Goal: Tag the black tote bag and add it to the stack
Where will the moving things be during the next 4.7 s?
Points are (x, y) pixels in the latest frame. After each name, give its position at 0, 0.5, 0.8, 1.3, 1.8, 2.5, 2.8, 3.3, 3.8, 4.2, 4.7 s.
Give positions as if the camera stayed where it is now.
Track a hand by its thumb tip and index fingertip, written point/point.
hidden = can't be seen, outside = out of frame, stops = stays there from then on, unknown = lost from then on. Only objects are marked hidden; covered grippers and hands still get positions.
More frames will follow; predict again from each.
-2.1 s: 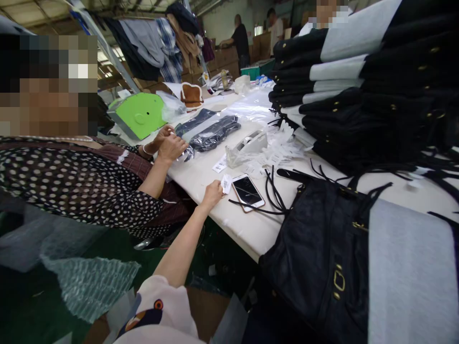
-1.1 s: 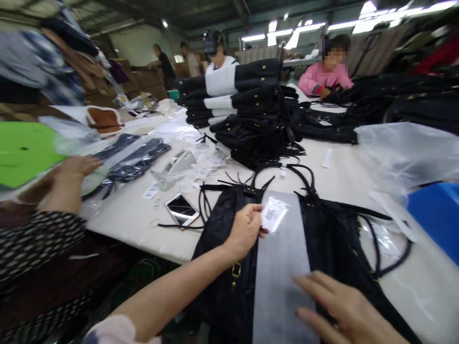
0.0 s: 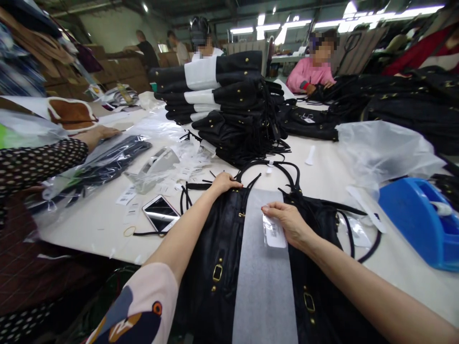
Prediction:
black tote bag with white paper band: (264, 268) (264, 258) (259, 256) (262, 255) (263, 256) (264, 256) (265, 256) (266, 256) (266, 257) (261, 254) (261, 234)
white barcode tag in clear sleeve: (274, 231) (251, 209) (249, 207) (246, 203) (243, 210) stops
left hand: (243, 187)/(235, 186) (240, 185)/(237, 182) (233, 187)/(237, 183) (238, 186)/(237, 184) (232, 187)/(232, 182) (225, 188)/(231, 182) (227, 187)/(231, 187) (227, 186)/(230, 187) (227, 185)/(230, 186) (227, 184)/(229, 185) (229, 180)/(228, 182)
right hand: (261, 208)/(265, 209) (243, 193)/(247, 191) (239, 188)/(242, 188) (235, 187)/(238, 188) (232, 194)/(235, 188) (232, 195)/(237, 189) (231, 194)/(237, 189) (231, 194)/(237, 189) (231, 195)/(237, 189) (231, 198)/(237, 189) (231, 199)/(237, 187)

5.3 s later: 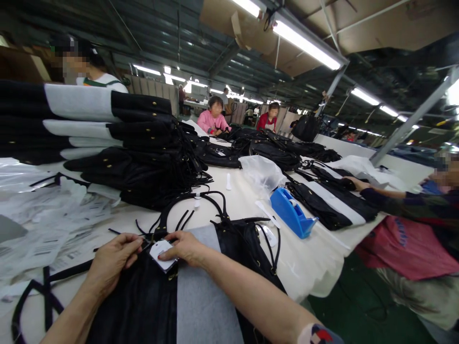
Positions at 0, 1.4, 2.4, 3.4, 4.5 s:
black tote bag with white paper band: (201, 291) (201, 291) (201, 291) (213, 340) (201, 293)
white barcode tag in clear sleeve: (164, 255) (145, 252) (148, 260) (151, 264) (151, 264)
left hand: (145, 238)/(141, 242) (127, 289)/(137, 264) (140, 272)/(138, 265) (140, 295)/(143, 270) (155, 229)/(150, 235)
right hand: (157, 262)/(161, 241) (138, 259)/(141, 256) (139, 295)/(147, 284) (203, 265)/(196, 256) (277, 217)/(272, 216)

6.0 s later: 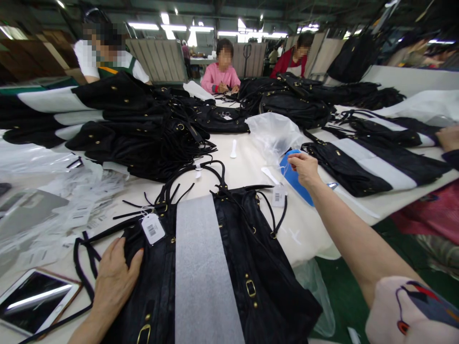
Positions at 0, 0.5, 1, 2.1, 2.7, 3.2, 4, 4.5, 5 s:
grey paper tag: hidden hidden hidden (269, 167) (279, 168) (291, 152) (295, 182) (232, 239) (206, 338)
white barcode tag in clear sleeve: (280, 196) (287, 186) (282, 192) (281, 190) (282, 190) (284, 189) (282, 193) stops
left hand: (140, 250)/(126, 236) (142, 250)/(125, 235) (145, 249)/(127, 231) (150, 237)/(136, 216) (276, 175)/(272, 170) (291, 165)/(288, 166) (236, 187)/(238, 190) (158, 232)/(172, 226) (163, 294)/(178, 282)

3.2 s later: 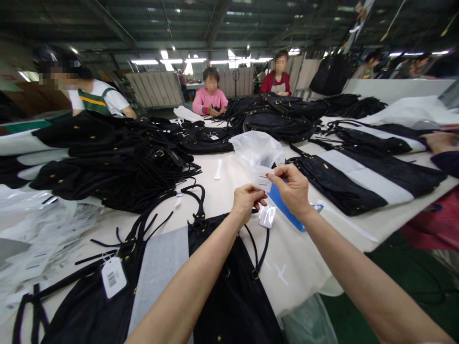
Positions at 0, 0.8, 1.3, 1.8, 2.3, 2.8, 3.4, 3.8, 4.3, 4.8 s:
white barcode tag in clear sleeve: (113, 277) (113, 277) (113, 277) (113, 277) (122, 276) (104, 225) (124, 235) stops
grey paper tag: (263, 179) (248, 231) (173, 313) outside outside (171, 331) (178, 247) (175, 248) (140, 260) (125, 283)
left hand: (266, 192)/(263, 192) (193, 230)/(197, 233) (73, 313)/(102, 297) outside (118, 272)/(101, 265) (73, 225)/(92, 229) (110, 267)/(121, 256) (115, 263)/(123, 258) (77, 280)/(79, 281) (105, 277)/(108, 274)
right hand: (271, 175)/(276, 177) (243, 227)/(246, 232) (187, 321)/(174, 292) outside (97, 299)/(115, 297) (117, 273)/(126, 273) (127, 256)/(130, 261) (118, 254)/(126, 254) (135, 276)/(137, 255) (85, 284)/(110, 282)

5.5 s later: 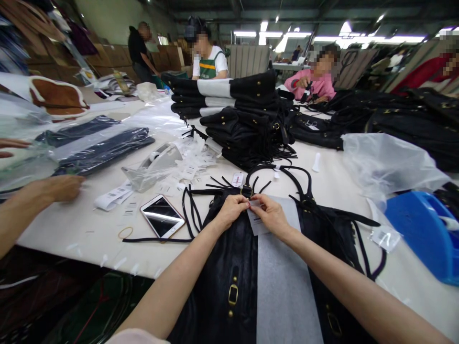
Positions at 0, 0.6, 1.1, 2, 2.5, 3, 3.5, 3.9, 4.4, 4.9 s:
black tote bag with white paper band: (283, 272) (283, 272) (283, 272) (283, 272) (283, 272) (283, 272) (283, 272) (283, 272) (287, 283) (283, 292)
white barcode tag in clear sleeve: (237, 179) (237, 179) (237, 179) (237, 179) (237, 179) (237, 179) (241, 175) (235, 201) (228, 211) (222, 222)
grey paper tag: (257, 220) (253, 217) (253, 221) (254, 222) (255, 223) (251, 216) (248, 213) (233, 224) stops
left hand: (250, 205)/(251, 207) (248, 204)/(249, 207) (243, 199)/(243, 196) (245, 204)/(249, 207) (244, 206)/(247, 208) (238, 198)/(243, 194) (244, 180)/(239, 175) (231, 201)/(231, 200) (250, 216)/(235, 201) (222, 239)/(209, 215)
right hand: (253, 206)/(252, 200) (250, 197)/(248, 200) (250, 198)/(252, 199) (250, 199)/(250, 201) (247, 202)/(248, 204) (249, 208)/(248, 201) (252, 218)/(256, 202) (239, 226)/(241, 220) (351, 239)/(357, 225) (369, 270)/(361, 253)

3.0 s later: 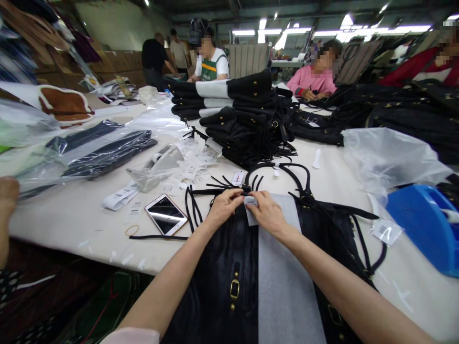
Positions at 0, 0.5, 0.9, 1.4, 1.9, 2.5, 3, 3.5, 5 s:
black tote bag with white paper band: (285, 268) (285, 268) (285, 268) (287, 275) (283, 283) (280, 276) (280, 268) (290, 258) (274, 220)
white barcode tag in clear sleeve: (238, 178) (241, 173) (236, 198) (229, 208) (223, 218) stops
grey paper tag: (252, 212) (249, 210) (234, 221) stops
small white handle tie strip: (276, 172) (276, 172) (276, 172) (276, 172) (276, 172) (276, 172) (276, 172) (276, 172) (279, 161)
left hand: (238, 195)/(242, 191) (244, 178)/(239, 173) (231, 198)/(231, 197) (250, 212)/(235, 198) (223, 234)/(210, 212) (220, 250)/(207, 235) (220, 244)/(208, 233) (249, 210)/(243, 197) (277, 156)/(276, 158)
right hand: (248, 204)/(248, 198) (252, 215)/(256, 199) (239, 222)/(241, 216) (349, 231)/(355, 218) (366, 261)/(359, 246) (363, 274)/(357, 259) (359, 247)/(350, 236) (346, 208)/(341, 203) (287, 157)/(283, 158)

